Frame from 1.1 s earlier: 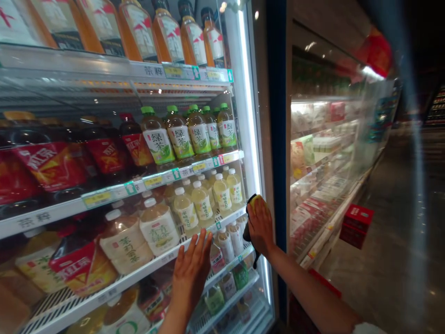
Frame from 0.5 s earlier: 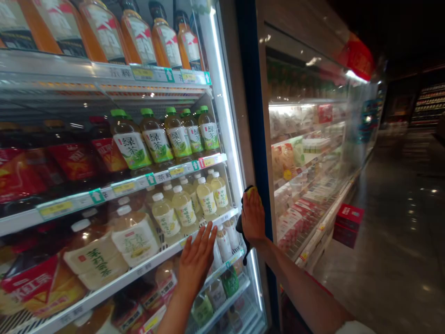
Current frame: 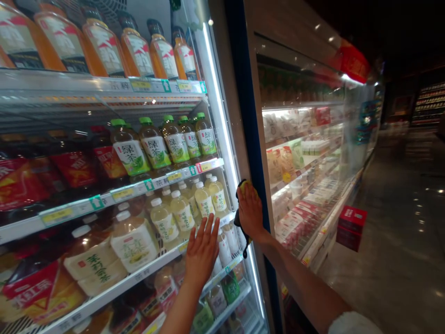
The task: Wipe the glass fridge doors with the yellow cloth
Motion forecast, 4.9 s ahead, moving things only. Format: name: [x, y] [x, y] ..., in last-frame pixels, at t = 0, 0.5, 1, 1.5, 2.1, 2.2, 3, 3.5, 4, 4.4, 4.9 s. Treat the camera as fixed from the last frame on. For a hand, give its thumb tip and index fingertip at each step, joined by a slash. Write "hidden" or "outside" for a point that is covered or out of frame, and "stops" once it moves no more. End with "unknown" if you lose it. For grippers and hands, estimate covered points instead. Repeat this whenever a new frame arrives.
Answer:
yellow cleaning cloth with dark backing: [244, 198] [242, 186] [239, 187] [228, 193] [203, 211] [196, 229] [169, 235] [140, 257] [100, 287] outside outside
left hand: [216, 239]/[218, 220] [213, 237]/[210, 217] [204, 240]/[198, 220] [194, 252]/[183, 230] [177, 267]/[161, 245] [173, 271]/[156, 248] [109, 314]/[76, 296] outside/[32, 328] outside outside outside
right hand: [242, 202]/[236, 187] [238, 195]/[233, 180] [234, 198]/[228, 183] [224, 204]/[212, 193] [195, 224]/[186, 209] [191, 244]/[173, 239] [157, 255]/[141, 244] [127, 281]/[106, 273] [91, 309]/[63, 297] outside outside

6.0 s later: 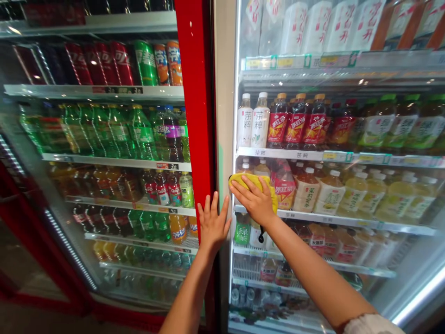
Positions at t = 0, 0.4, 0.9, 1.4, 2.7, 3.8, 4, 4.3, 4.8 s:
yellow cleaning cloth with dark backing: [253, 191] [245, 210] [242, 199] [242, 178] [288, 169] [348, 188] [330, 189] [364, 192] [396, 198]
left hand: [229, 216]/[228, 197] [223, 225]/[219, 205] [220, 220]/[217, 200] [220, 207]/[214, 185] [253, 193]/[251, 173] [290, 196]/[296, 176] [298, 197]/[307, 177] [307, 199]/[316, 179] [326, 202]/[340, 184]
right hand: [241, 196]/[228, 190] [233, 216]/[221, 212] [229, 207]/[216, 202] [227, 187]/[214, 176] [277, 183]/[269, 167] [329, 196]/[332, 175] [321, 200]/[313, 183] [343, 198]/[346, 179] [372, 203]/[381, 184]

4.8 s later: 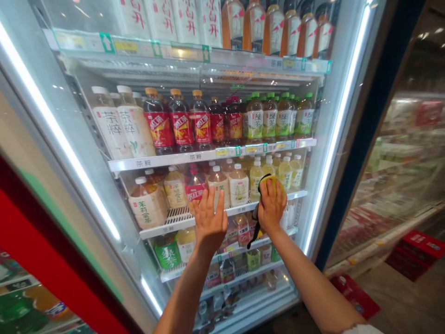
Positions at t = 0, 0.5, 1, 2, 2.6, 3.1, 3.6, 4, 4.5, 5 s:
yellow cleaning cloth with dark backing: [270, 190] [278, 186] [295, 180] [318, 171] [328, 175] [335, 173] [338, 160] [335, 150] [324, 148] [317, 144]
left hand: [224, 211]/[223, 193] [236, 205]/[238, 188] [256, 201]/[261, 184] [281, 195]/[286, 177] [296, 193]/[307, 174] [306, 190]/[319, 173] [310, 183]/[324, 164] [307, 177]/[319, 157] [300, 172]/[311, 151] [291, 175]/[298, 154]
right hand: [260, 198]/[258, 181] [268, 194]/[265, 178] [285, 188]/[282, 173] [311, 177]/[307, 165] [322, 178]/[321, 163] [329, 175]/[334, 160] [332, 162]/[334, 146] [328, 155]/[325, 141] [317, 155]/[312, 144] [307, 153]/[303, 142]

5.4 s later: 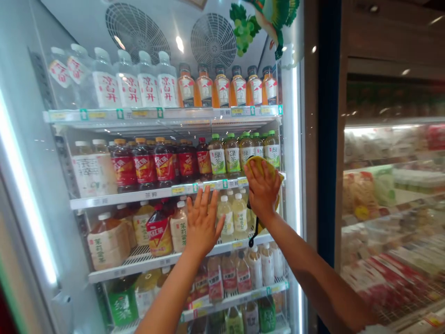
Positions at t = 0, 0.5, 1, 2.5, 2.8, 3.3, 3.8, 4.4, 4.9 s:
yellow cleaning cloth with dark backing: [263, 177] [234, 183] [210, 185] [136, 213] [102, 217] [67, 231] [35, 247] [25, 241] [15, 216]
left hand: [223, 213]/[217, 191] [189, 222]/[177, 200] [172, 228]/[156, 204] [83, 259]/[58, 237] [64, 264]/[44, 239] [34, 275]/[12, 250] [14, 293]/outside [2, 298]/outside [9, 279]/outside
right hand: [252, 184]/[243, 166] [222, 193]/[213, 177] [201, 196]/[188, 179] [132, 224]/[107, 215] [95, 228]/[65, 217] [57, 241]/[23, 231] [12, 262]/outside outside outside

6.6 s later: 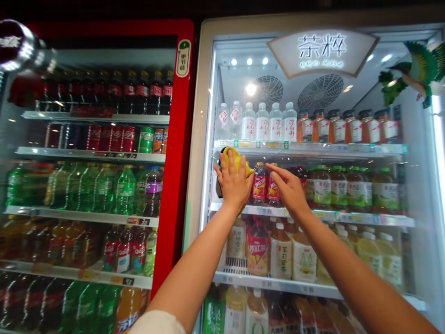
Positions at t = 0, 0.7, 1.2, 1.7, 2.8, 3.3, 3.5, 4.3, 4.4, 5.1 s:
yellow cleaning cloth with dark backing: [233, 165] [256, 195] [273, 194] [288, 182] [338, 172] [364, 163] [367, 197] [386, 170] [402, 169] [444, 197]
left hand: [252, 175]/[244, 157] [263, 210]/[269, 190] [281, 215]/[290, 193] [297, 202]/[303, 180] [348, 191]/[356, 170] [381, 183]/[385, 162] [378, 217]/[395, 196] [406, 192]/[413, 170] [423, 192]/[428, 171] outside
right hand: [271, 172]/[263, 165] [309, 215]/[294, 207] [323, 221]/[306, 213] [351, 223]/[333, 214] [415, 214]/[399, 198] [433, 212]/[413, 199] [444, 216]/[422, 203] outside/[444, 190] outside outside

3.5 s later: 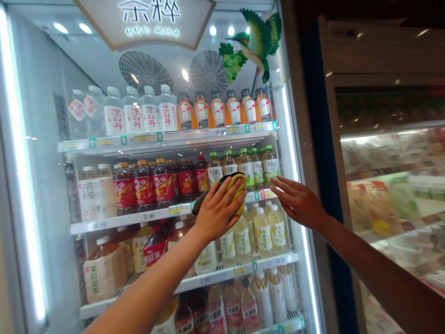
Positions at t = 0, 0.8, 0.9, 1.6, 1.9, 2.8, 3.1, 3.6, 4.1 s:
yellow cleaning cloth with dark backing: [226, 193] [239, 163] [253, 159] [291, 178] [293, 154] [251, 146] [252, 159] [219, 165] [181, 166]
left hand: [238, 210]/[245, 188] [258, 181]/[258, 159] [270, 178]/[271, 157] [303, 194]/[311, 172] [307, 175]/[313, 153] [269, 163]/[269, 138] [263, 176]/[265, 153] [230, 183]/[229, 158] [198, 182]/[191, 157]
right hand: [281, 198]/[267, 189] [299, 190]/[284, 173] [301, 189]/[288, 171] [321, 171]/[313, 154] [333, 165]/[322, 148] [304, 167]/[291, 151] [287, 167]/[273, 151] [259, 182]/[246, 165] [244, 189]/[231, 173]

